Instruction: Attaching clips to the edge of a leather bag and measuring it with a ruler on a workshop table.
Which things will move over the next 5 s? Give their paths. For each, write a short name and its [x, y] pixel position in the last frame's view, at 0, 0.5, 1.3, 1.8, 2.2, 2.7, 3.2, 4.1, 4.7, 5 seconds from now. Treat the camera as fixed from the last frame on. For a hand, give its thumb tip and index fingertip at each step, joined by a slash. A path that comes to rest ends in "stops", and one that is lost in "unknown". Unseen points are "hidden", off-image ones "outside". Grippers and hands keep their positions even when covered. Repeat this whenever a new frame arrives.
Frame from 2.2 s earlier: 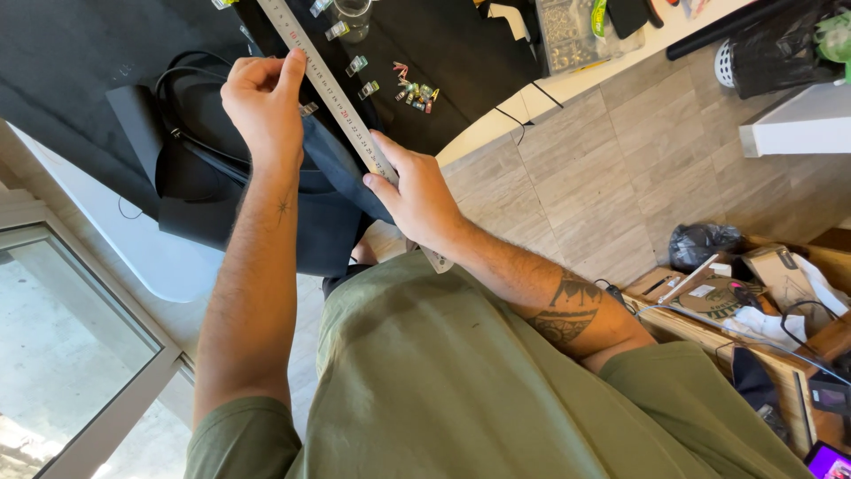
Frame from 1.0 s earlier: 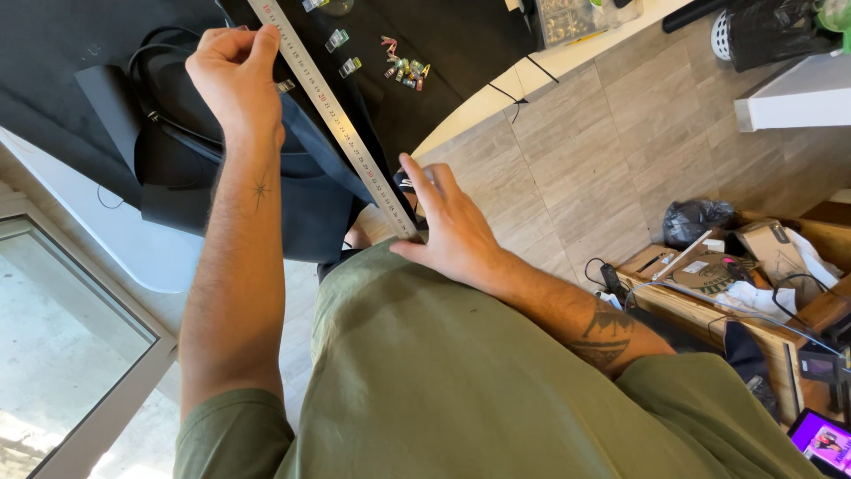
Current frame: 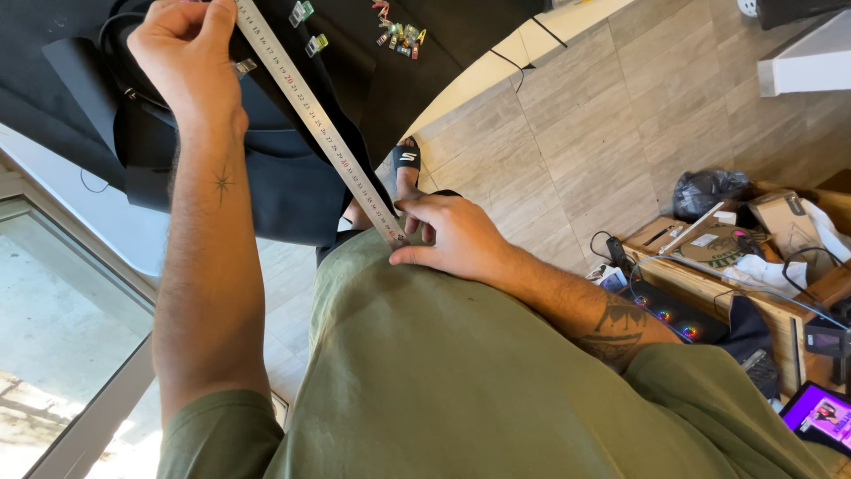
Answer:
steel ruler: [306, 106] [304, 109] [294, 113] [292, 118] [292, 120] [291, 119] [297, 115] stops
black leather bag: [263, 122] [259, 124] [253, 129] [251, 134] [250, 134] [251, 133] [254, 129] [255, 129] [262, 144] [258, 145]
left hand: outside/[229, 15] outside/[228, 12] outside/[212, 41] [213, 8]/[194, 65] [212, 17]/[164, 80] [212, 20]/[167, 74] [207, 19]/[160, 65] [235, 67]/[174, 28] [255, 94]/[172, 49] [251, 98]/[164, 46]
right hand: [390, 263]/[395, 210] [393, 261]/[399, 234] [382, 211]/[395, 196] [394, 189]/[396, 182] [389, 194]/[394, 191] [375, 216]/[384, 205] [373, 245]/[381, 202] [375, 241]/[384, 207] [376, 239]/[390, 215] [376, 242]/[388, 214]

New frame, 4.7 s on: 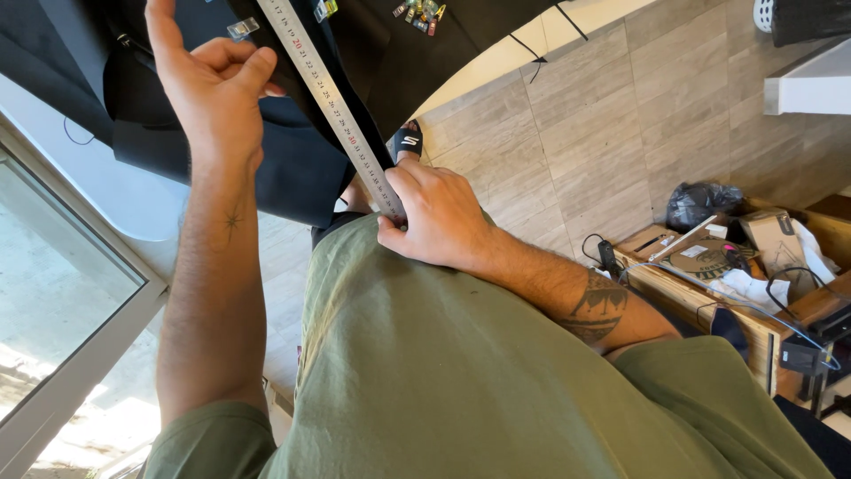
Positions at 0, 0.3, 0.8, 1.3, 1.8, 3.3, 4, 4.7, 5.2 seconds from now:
left hand: [268, 51]/outside [262, 56]/outside [264, 51]/[197, 14] [266, 56]/[238, 59] [266, 55]/[275, 49] [265, 56]/[271, 50] [265, 57]/[265, 58] [258, 59]/[264, 48] [277, 63]/[268, 55]
right hand: [383, 220]/[400, 195] [384, 222]/[399, 194] [381, 224]/[399, 194] [380, 224]/[398, 195] [379, 220]/[392, 183] [385, 182]/[385, 188] [379, 182]/[379, 189] [370, 184]/[376, 190] [368, 183]/[375, 190]

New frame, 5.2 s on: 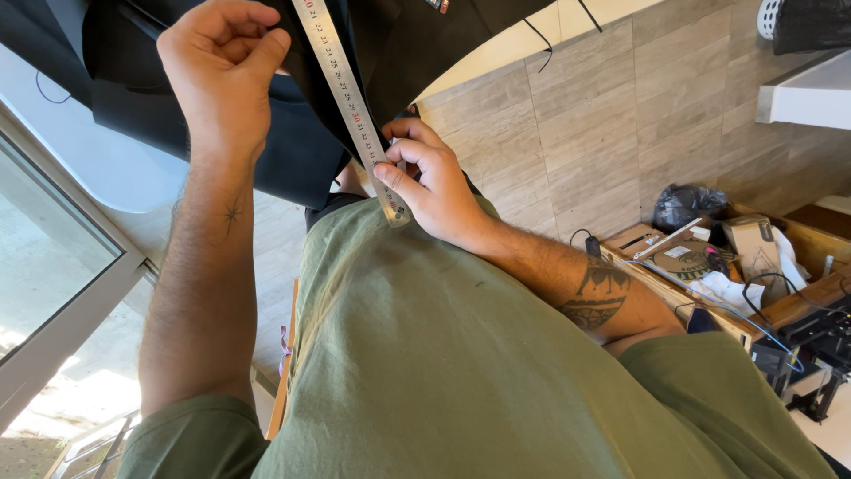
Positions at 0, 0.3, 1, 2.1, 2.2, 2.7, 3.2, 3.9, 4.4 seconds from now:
black leather bag: [279, 88] [277, 85] [279, 89] [290, 95] [290, 96] [290, 99] [298, 109] stops
left hand: [285, 29]/[277, 19] [281, 33]/[225, 47] [276, 30]/[228, 51] [286, 38]/[290, 23] [288, 37]/[291, 25] [285, 36]/[288, 26] [316, 45]/[304, 41] [309, 43]/[307, 59] [308, 41]/[308, 58]

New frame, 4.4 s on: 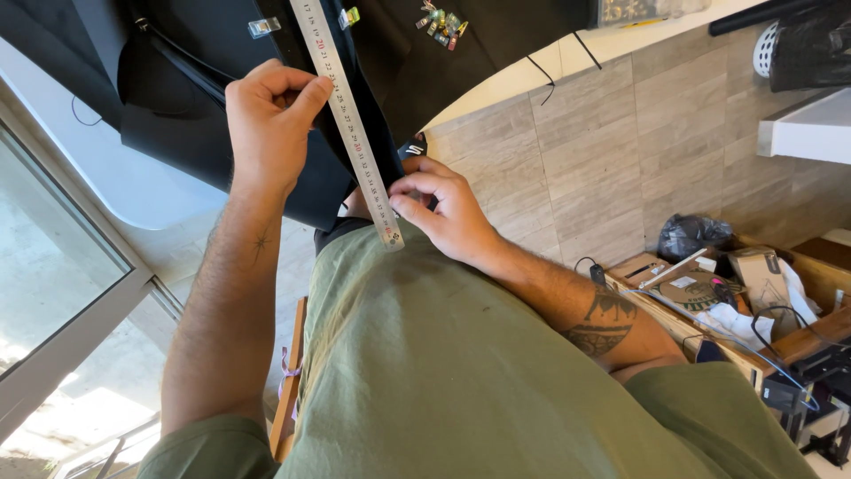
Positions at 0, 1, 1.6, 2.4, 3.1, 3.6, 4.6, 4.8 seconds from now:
right hand: [392, 200]/[387, 198] [397, 222]/[385, 195] [384, 232]/[386, 209] [390, 208]/[385, 209] [388, 208]/[380, 209] [391, 212]/[385, 209] [379, 201]/[378, 205] [372, 202]/[376, 207]

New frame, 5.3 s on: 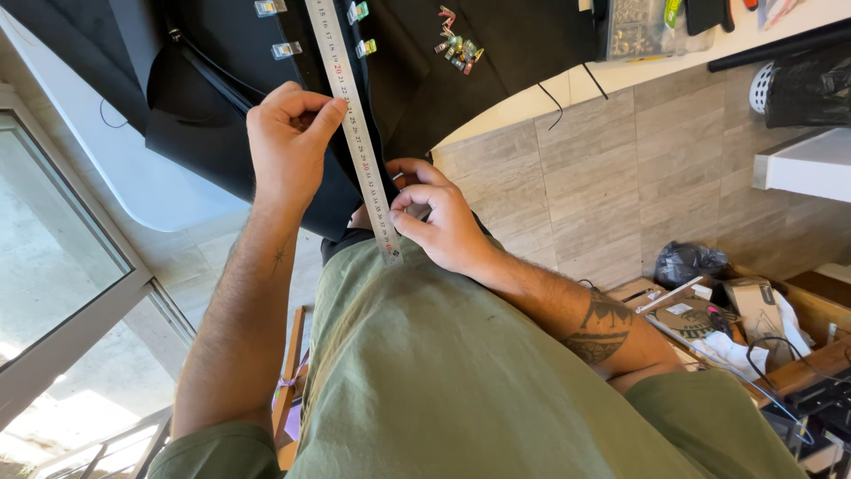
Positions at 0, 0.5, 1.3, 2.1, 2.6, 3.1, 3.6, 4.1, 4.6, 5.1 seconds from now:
black leather bag: [332, 149] [335, 152] [336, 151] [295, 99] [298, 99] [301, 97] [302, 96] [301, 95] [298, 92] [292, 86]
left hand: [343, 99]/[342, 111] [323, 126]/[341, 104] [318, 129]/[303, 111] [342, 150]/[347, 148] [340, 152]/[352, 122] [340, 152]/[357, 110] [340, 149]/[357, 106] [340, 148]/[358, 105] [339, 148]/[350, 121] [342, 133]/[361, 104]

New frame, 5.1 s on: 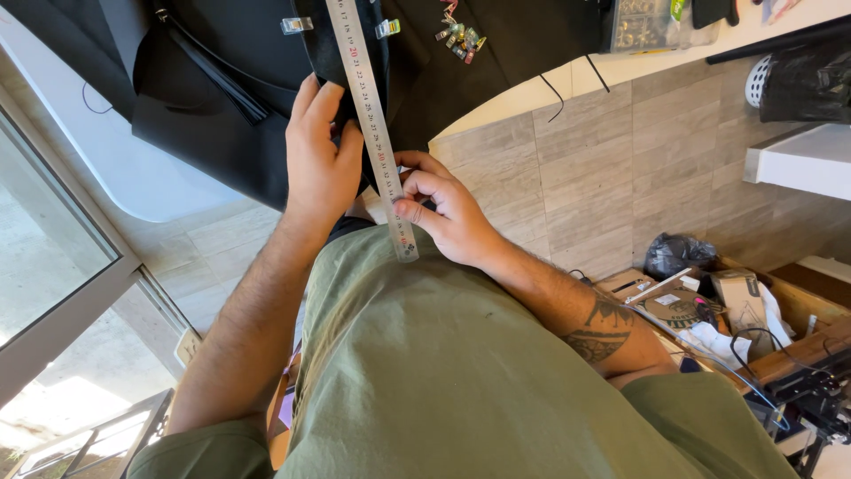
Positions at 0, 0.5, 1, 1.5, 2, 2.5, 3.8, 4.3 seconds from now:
steel ruler: [366, 89] [372, 86] [461, 79] [440, 106] [490, 136] [475, 161] [457, 184] [452, 185]
black leather bag: [291, 76] [292, 70] [284, 66] [284, 70] [299, 70] [305, 69] [322, 76] [324, 75]
left hand: [343, 126]/[363, 96] [339, 68]/[320, 117] [357, 74]/[346, 71] [368, 77]/[343, 84] [373, 77]/[374, 46] [399, 85]/[383, 41] [393, 100]/[380, 46] [393, 99]/[382, 46]
right hand: [393, 202]/[409, 212] [415, 202]/[426, 212] [505, 225]/[501, 218] [525, 260]/[523, 248] [555, 285]/[555, 278] [547, 292]/[546, 263] [531, 318]/[528, 290] [524, 320]/[523, 290]

